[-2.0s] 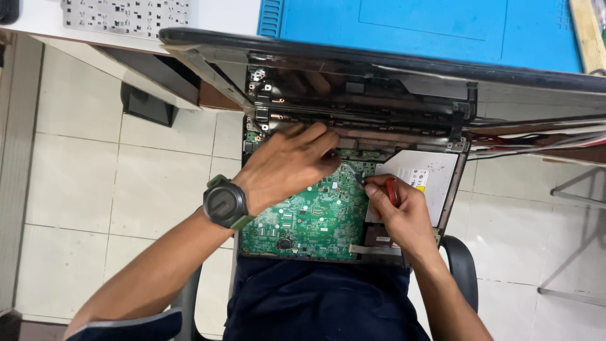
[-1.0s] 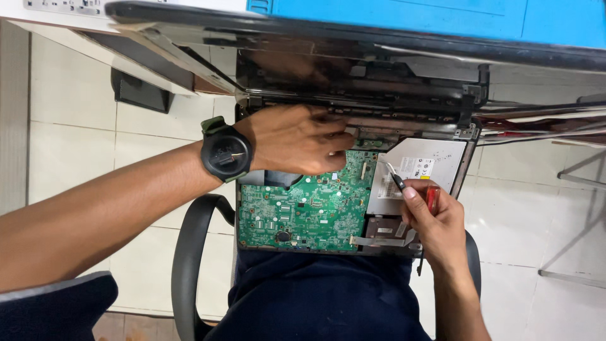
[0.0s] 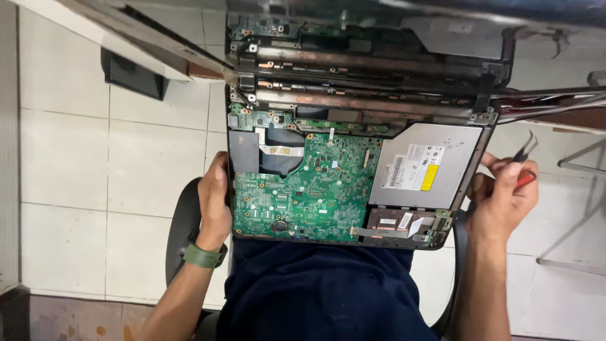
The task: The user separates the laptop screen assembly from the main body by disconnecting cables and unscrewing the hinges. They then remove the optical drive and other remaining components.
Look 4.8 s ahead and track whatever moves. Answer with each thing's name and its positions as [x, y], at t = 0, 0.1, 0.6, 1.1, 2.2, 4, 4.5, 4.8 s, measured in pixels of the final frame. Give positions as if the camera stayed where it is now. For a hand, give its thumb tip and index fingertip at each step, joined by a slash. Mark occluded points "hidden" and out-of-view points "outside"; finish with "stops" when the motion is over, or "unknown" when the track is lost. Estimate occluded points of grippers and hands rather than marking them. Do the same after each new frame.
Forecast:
opened laptop: [352, 152] [354, 151] [353, 150] [370, 134] [368, 151] [356, 169] [354, 167] [359, 157]
silver optical drive: [421, 166] [422, 170] [414, 175] [432, 168] [422, 213] [360, 287] [340, 301] [351, 285]
small green circuit board with ribbon cable: [258, 120] [258, 121] [263, 113] [261, 97] [260, 106] [276, 99] [279, 100] [277, 90]
left hand: [221, 171]/[243, 168] [226, 173]/[246, 154] [230, 179]/[259, 156] [237, 170]/[262, 151] [239, 169]/[252, 170] [218, 186]/[247, 167] [240, 202]/[262, 186] [247, 200]/[263, 175]
right hand: [519, 170]/[507, 182] [515, 169]/[499, 176] [538, 163]/[519, 169] [519, 153]/[527, 152] [526, 165]/[509, 162] unknown

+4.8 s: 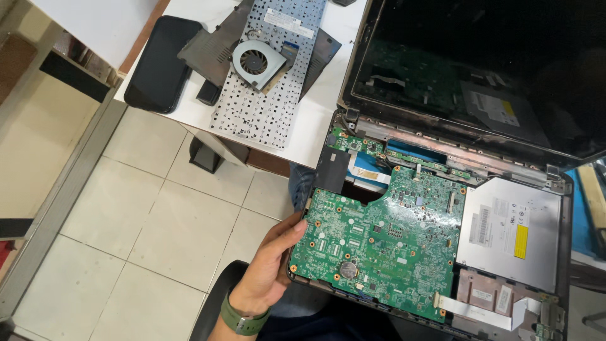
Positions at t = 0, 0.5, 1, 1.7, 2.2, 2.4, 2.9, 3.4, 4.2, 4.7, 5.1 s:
opened laptop: [440, 189] [436, 191] [442, 176] [442, 179] [442, 177] [442, 173] [445, 174] [441, 183] stops
red-handled screwdriver: hidden [444, 186] [384, 166] [380, 151] [380, 150] [379, 149] [380, 148] [401, 142] [395, 131] [390, 133] [382, 136]
silver optical drive: [509, 230] [522, 225] stops
left hand: [306, 230]/[324, 214] [311, 241]/[325, 219] [317, 234]/[337, 221] [321, 234]/[334, 218] [322, 234]/[338, 219] [322, 232]/[341, 219] [323, 232]/[341, 217] [319, 231]/[334, 216] [315, 229]/[333, 212] [355, 194]/[328, 173] [349, 175]/[343, 169]

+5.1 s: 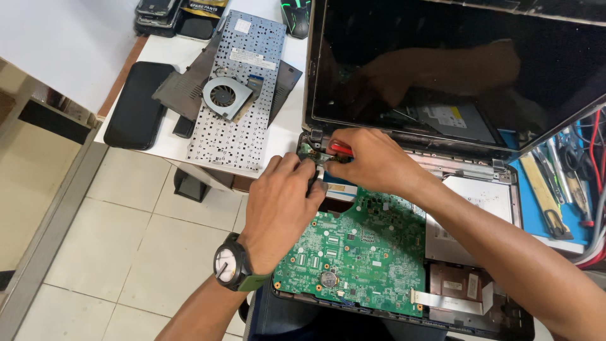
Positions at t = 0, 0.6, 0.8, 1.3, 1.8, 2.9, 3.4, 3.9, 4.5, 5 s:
red-handled screwdriver: [343, 149] [334, 153] [332, 152] [329, 154] [331, 155] [349, 151] [401, 144] [597, 204] [514, 171] [495, 166]
small green circuit board with ribbon cable: [312, 153] [311, 156] [311, 156] [309, 156] [310, 156] [321, 147] [324, 154] [324, 155] [322, 161] [323, 163]
left hand: [316, 188]/[311, 182] [312, 189]/[310, 194] [313, 189]/[310, 193] [314, 189]/[310, 192] [313, 189]/[309, 194] [316, 172]/[316, 167] [314, 165]/[309, 147] [311, 158]/[301, 143] [308, 166]/[303, 150] [436, 193]/[437, 158]
right hand: [331, 170]/[331, 161] [322, 175]/[328, 166] [321, 175]/[327, 168] [324, 176]/[328, 171] [326, 179]/[328, 174] [337, 169]/[338, 171] [383, 155]/[373, 137] outside/[578, 145] [522, 156]/[553, 118] [475, 161]/[504, 164]

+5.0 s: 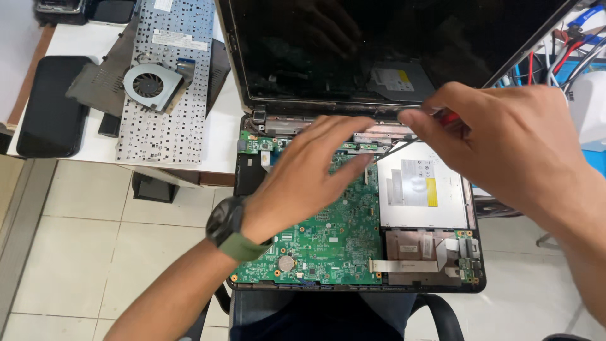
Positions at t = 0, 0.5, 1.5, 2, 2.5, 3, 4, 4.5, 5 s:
red-handled screwdriver: [431, 128] [420, 110] [418, 123] [426, 117] [409, 133] [423, 119] [454, 118] [481, 175] [501, 218]
left hand: [372, 163]/[374, 126] [413, 150]/[414, 152] [421, 156]/[428, 151] [411, 152]/[419, 143] [417, 164]/[404, 159] [405, 163]/[405, 150] [309, 141]/[308, 139] [220, 76]/[222, 80] [216, 167]/[212, 149]
right hand: [410, 125]/[440, 125] [394, 118]/[395, 92] [413, 125]/[426, 125] [402, 143]/[427, 115] [394, 131]/[411, 116] [404, 135]/[416, 113] [478, 113]/[475, 108] unknown

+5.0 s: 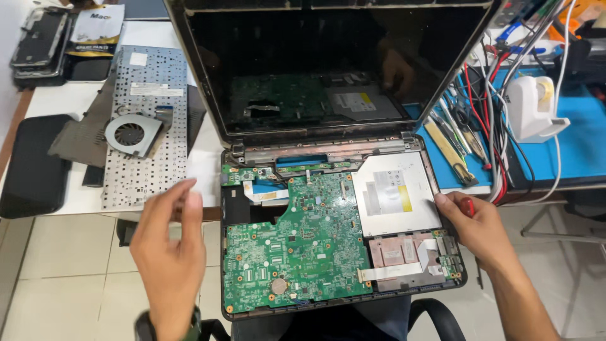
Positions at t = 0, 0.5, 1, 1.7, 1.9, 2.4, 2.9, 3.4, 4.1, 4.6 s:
red-handled screwdriver: [470, 213] [461, 212] [459, 208] [381, 187] [432, 145] [387, 123] [374, 133] [361, 136] [438, 247] [426, 204]
left hand: [199, 203]/[193, 186] [237, 240]/[235, 222] [242, 241]/[239, 222] [236, 242]/[240, 224] stops
right hand: [438, 203]/[442, 222] [425, 207]/[438, 213] [424, 206]/[444, 216] [384, 183]/[359, 173] [411, 131]/[396, 133] [386, 89]/[370, 112] [342, 132]/[338, 170] [336, 135]/[337, 168] [389, 247]/[380, 238] [389, 224]/[379, 231]

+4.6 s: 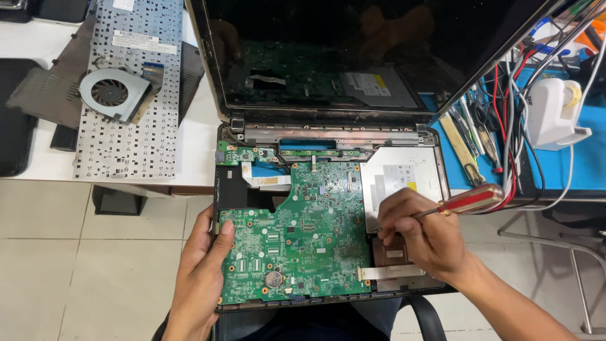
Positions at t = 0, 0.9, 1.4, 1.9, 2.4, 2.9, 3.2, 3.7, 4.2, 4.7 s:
opened laptop: [333, 163] [334, 164] [333, 164] [328, 165] [330, 162] [331, 162] [332, 162] [306, 159] stops
red-handled screwdriver: [447, 207] [415, 216] [541, 189] [522, 213] [509, 207] [522, 204] [513, 209] [507, 220] [508, 213] [520, 218]
silver optical drive: [401, 182] [403, 184] [428, 189] [426, 188] [426, 188] [438, 185] [434, 188] [429, 191] [429, 187] [444, 190]
left hand: [229, 228]/[234, 205] [227, 227]/[234, 204] [225, 225]/[229, 205] [221, 227]/[221, 207] [220, 227]/[219, 205] [222, 226]/[223, 203] [218, 222]/[222, 208] [187, 215]/[189, 202] [188, 219]/[190, 207] [188, 219]/[192, 206]
right hand: [404, 225]/[389, 230] [385, 227]/[384, 240] [481, 203]/[451, 221] [495, 215]/[486, 225] [473, 219]/[476, 228] [486, 214]/[488, 225] [482, 217]/[486, 231] [477, 220]/[477, 240] [480, 212]/[480, 229] [495, 217]/[496, 237]

